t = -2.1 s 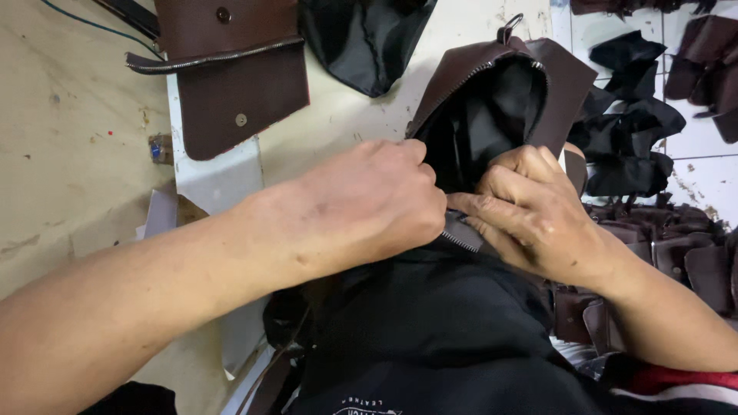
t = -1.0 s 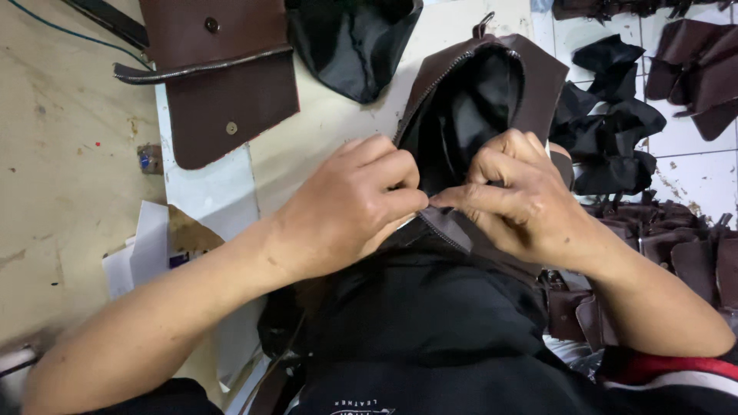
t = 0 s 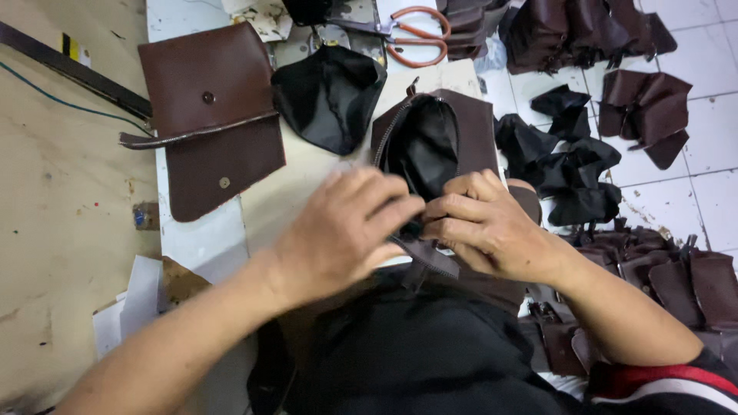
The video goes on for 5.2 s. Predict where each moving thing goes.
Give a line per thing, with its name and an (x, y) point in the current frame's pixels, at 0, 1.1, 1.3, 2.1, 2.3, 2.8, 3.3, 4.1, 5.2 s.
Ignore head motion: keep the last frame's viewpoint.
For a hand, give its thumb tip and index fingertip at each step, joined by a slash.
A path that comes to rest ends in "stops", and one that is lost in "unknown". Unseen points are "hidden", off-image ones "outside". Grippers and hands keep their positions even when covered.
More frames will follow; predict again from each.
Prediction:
brown leather zip pouch with black lining: (432, 167) (416, 166) (416, 171) (417, 168) (416, 164) (419, 163) (417, 168) (407, 176) (403, 173)
left hand: (398, 255)/(417, 203) (409, 204)/(413, 211) (415, 221)/(402, 225) (386, 212)/(401, 222) (408, 231)/(393, 231) (414, 215)/(390, 210) (409, 216)/(390, 212) (406, 222)/(388, 222) (408, 217)/(388, 219)
right hand: (437, 236)/(425, 232) (494, 254)/(470, 207) (478, 227)/(484, 214) (477, 218)/(465, 201) (478, 215)/(462, 199) (467, 221)/(457, 203) (466, 221)/(456, 206) (462, 219)/(455, 213) (451, 212)/(448, 198)

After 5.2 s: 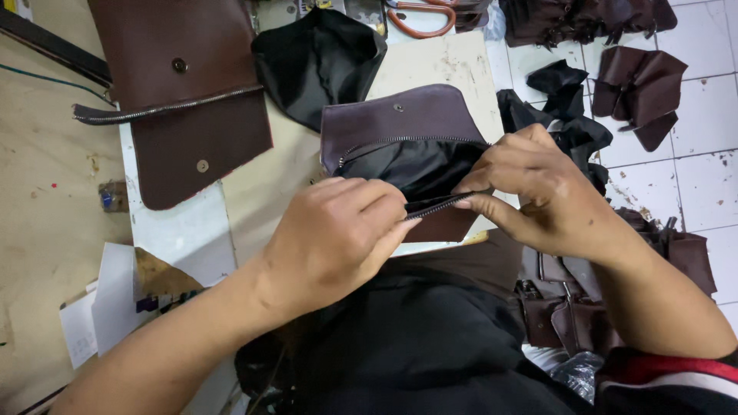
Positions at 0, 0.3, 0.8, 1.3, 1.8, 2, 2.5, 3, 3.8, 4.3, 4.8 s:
brown leather zip pouch with black lining: (409, 167) (407, 166) (402, 169) (399, 177) (406, 195) (406, 197) (403, 198) (391, 195) (396, 189) (403, 185) (406, 182)
left hand: (416, 219)/(393, 222) (409, 219)/(393, 222) (405, 228)/(396, 229) (376, 234)/(363, 235) (376, 254)/(359, 277) (381, 260)/(358, 282) (385, 265)/(377, 269) (365, 241)/(347, 233) (382, 248)/(377, 218) (385, 247)/(393, 232) (398, 244)/(390, 249)
right hand: (461, 212)/(458, 196) (454, 217)/(449, 201) (445, 222)/(439, 214) (438, 236)/(435, 220) (446, 259)/(444, 248) (437, 268)/(432, 251) (429, 271)/(421, 253) (412, 265)/(397, 240) (424, 257)/(422, 222) (422, 259)/(420, 231) (427, 252)/(423, 231)

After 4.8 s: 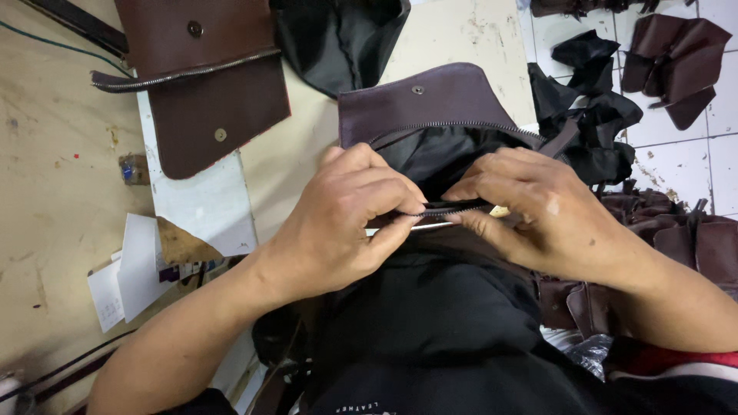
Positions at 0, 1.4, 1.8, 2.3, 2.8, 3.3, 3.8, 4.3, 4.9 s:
brown leather zip pouch with black lining: (432, 148) (437, 146) (440, 140) (441, 138) (445, 138) (431, 143) (416, 140) (431, 145) (436, 156)
left hand: (423, 212)/(415, 217) (395, 189)/(411, 193) (389, 182)/(407, 186) (388, 183)/(401, 184) (379, 181)/(394, 178) (371, 175)/(375, 177) (394, 190)/(387, 166) (387, 195)/(373, 202) (370, 213)/(367, 204)
right hand: (453, 221)/(449, 200) (486, 194)/(471, 187) (501, 176)/(496, 171) (520, 163)/(522, 164) (538, 159)/(541, 156) (521, 160)/(540, 157) (404, 174)/(407, 174) (505, 174)/(527, 184) (400, 216)/(393, 204)

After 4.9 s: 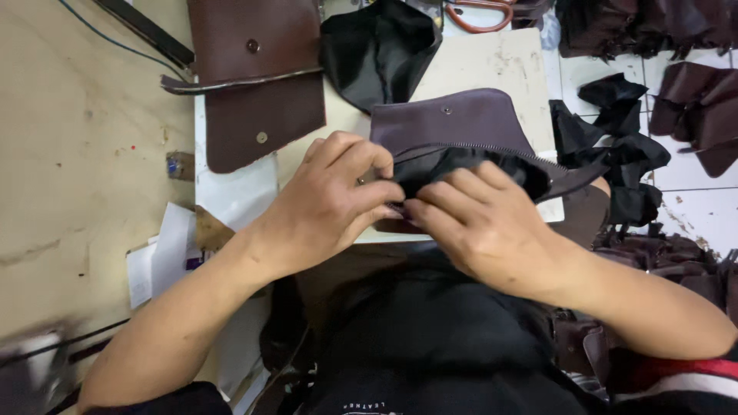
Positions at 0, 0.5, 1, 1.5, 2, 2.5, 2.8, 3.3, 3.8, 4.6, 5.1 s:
brown leather zip pouch with black lining: (455, 161) (447, 168) (456, 175) (392, 245) (401, 221) (407, 222) (403, 213) (411, 211) (415, 212) stops
left hand: (391, 210)/(389, 200) (379, 202)/(367, 212) (413, 178)/(383, 168) (427, 161)/(449, 161) (441, 175)/(445, 165) (378, 169)/(396, 177) (438, 187)/(450, 173) (460, 193)/(450, 187) (457, 192)/(450, 191) (459, 197)/(451, 193) (457, 198)/(451, 194)
right hand: (419, 213)/(413, 203) (516, 219)/(518, 216) (424, 254)/(435, 236) (494, 227)/(462, 193) (484, 198)/(472, 170) (485, 207)/(473, 172) (490, 205)/(476, 176) (496, 196)/(486, 187) (499, 201)/(487, 190) (503, 204)/(497, 184) (504, 198)/(497, 198)

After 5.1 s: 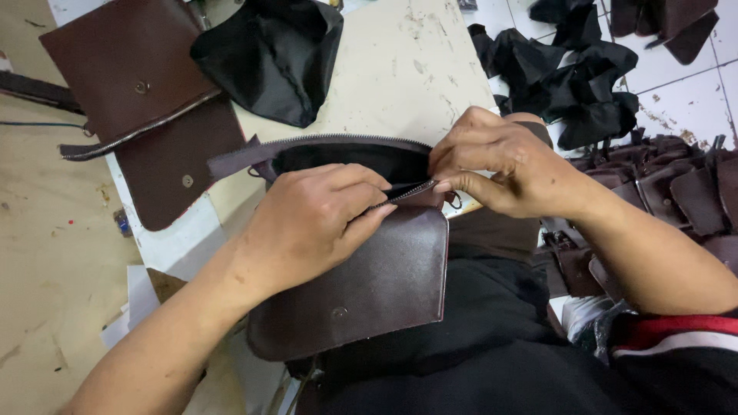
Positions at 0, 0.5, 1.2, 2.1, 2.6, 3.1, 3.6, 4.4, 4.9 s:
brown leather zip pouch with black lining: (352, 236) (350, 241) (364, 249) (372, 245) (373, 244) (401, 244) (374, 194) (384, 198) (388, 192)
left hand: (388, 208)/(382, 202) (374, 207)/(368, 198) (373, 210)/(368, 205) (352, 209)/(348, 203) (351, 205)/(346, 200) (350, 215)/(349, 207) (317, 197)/(304, 169) (305, 181)/(312, 166) (312, 172)/(311, 144)
right hand: (439, 191)/(434, 191) (427, 196)/(424, 189) (426, 197)/(424, 183) (420, 186)/(425, 175) (400, 193)/(402, 184) (401, 202)/(390, 182) (410, 165)/(402, 156) (405, 148)/(390, 140) (376, 166)/(343, 150)

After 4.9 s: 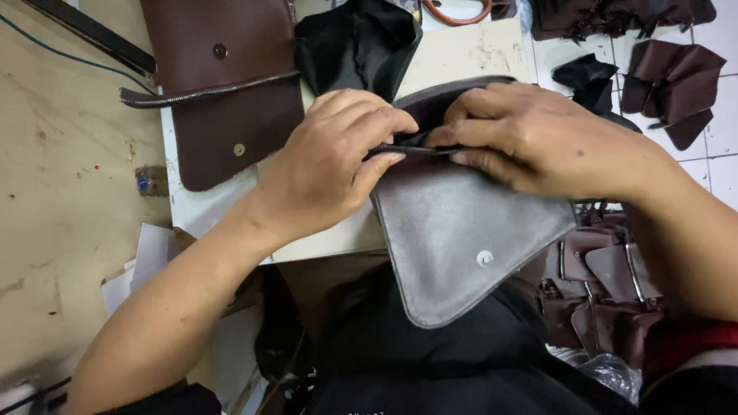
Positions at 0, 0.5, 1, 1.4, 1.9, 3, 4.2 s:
brown leather zip pouch with black lining: (467, 190) (455, 182) (454, 178) (457, 171) (463, 169) (461, 187) (450, 202)
left hand: (401, 157)/(410, 131) (394, 151)/(401, 108) (391, 145)/(396, 133) (395, 138)/(407, 116) (394, 132)/(419, 117) (392, 147)/(413, 153) (391, 181)/(391, 173)
right hand: (459, 164)/(428, 145) (446, 168)/(404, 136) (439, 153)/(431, 142) (454, 138)/(446, 109) (462, 129)/(457, 123) (475, 160)/(452, 140) (429, 180)/(404, 168)

